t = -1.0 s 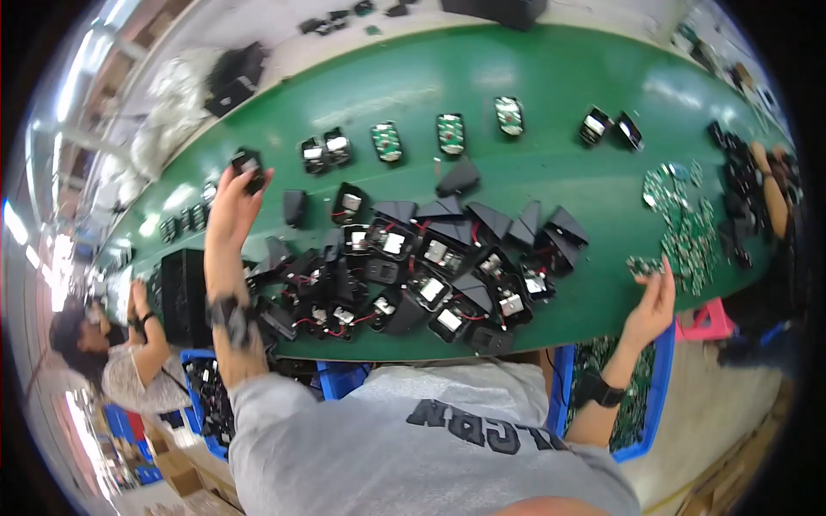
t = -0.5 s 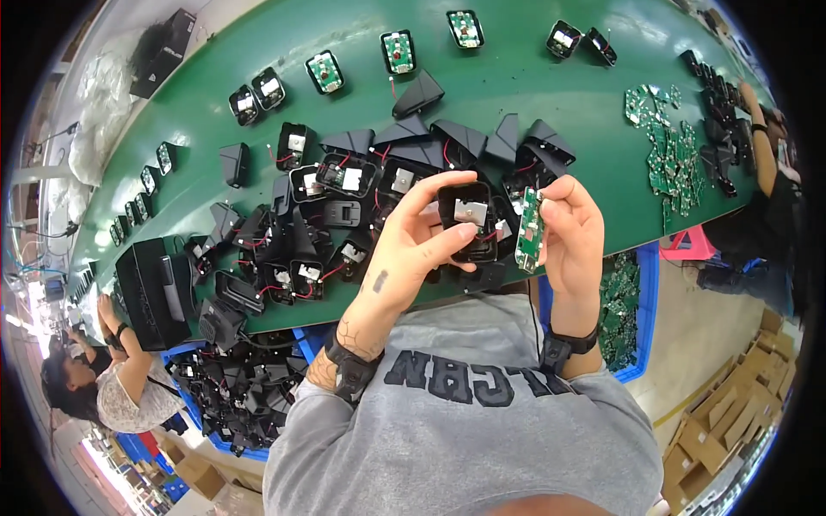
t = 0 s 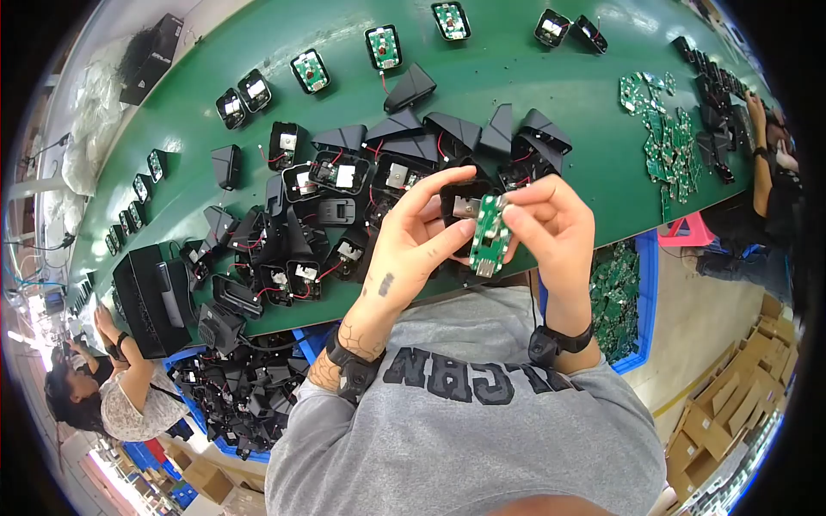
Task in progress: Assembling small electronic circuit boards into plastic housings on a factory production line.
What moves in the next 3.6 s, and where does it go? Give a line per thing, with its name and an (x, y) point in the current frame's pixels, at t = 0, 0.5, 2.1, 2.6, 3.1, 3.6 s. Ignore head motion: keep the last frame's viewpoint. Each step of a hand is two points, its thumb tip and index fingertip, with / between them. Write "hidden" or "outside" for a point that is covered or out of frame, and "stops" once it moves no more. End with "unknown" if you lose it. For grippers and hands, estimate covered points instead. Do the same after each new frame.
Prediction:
black plastic housing: (465, 217) (493, 226) (509, 240) (494, 225) (474, 218) (474, 239)
small green circuit board: (489, 236) (498, 222) (509, 239) (493, 226) (474, 218) (474, 238)
left hand: (475, 229)/(467, 166) (510, 258)/(480, 168) (505, 266)/(494, 177) (503, 260)/(486, 184) (499, 241)/(470, 178) (475, 245)/(456, 193)
right hand: (509, 213)/(511, 201) (509, 201)/(518, 188) (501, 237)/(501, 187) (508, 241)/(519, 185) (500, 224)/(495, 212) (508, 257)/(509, 254)

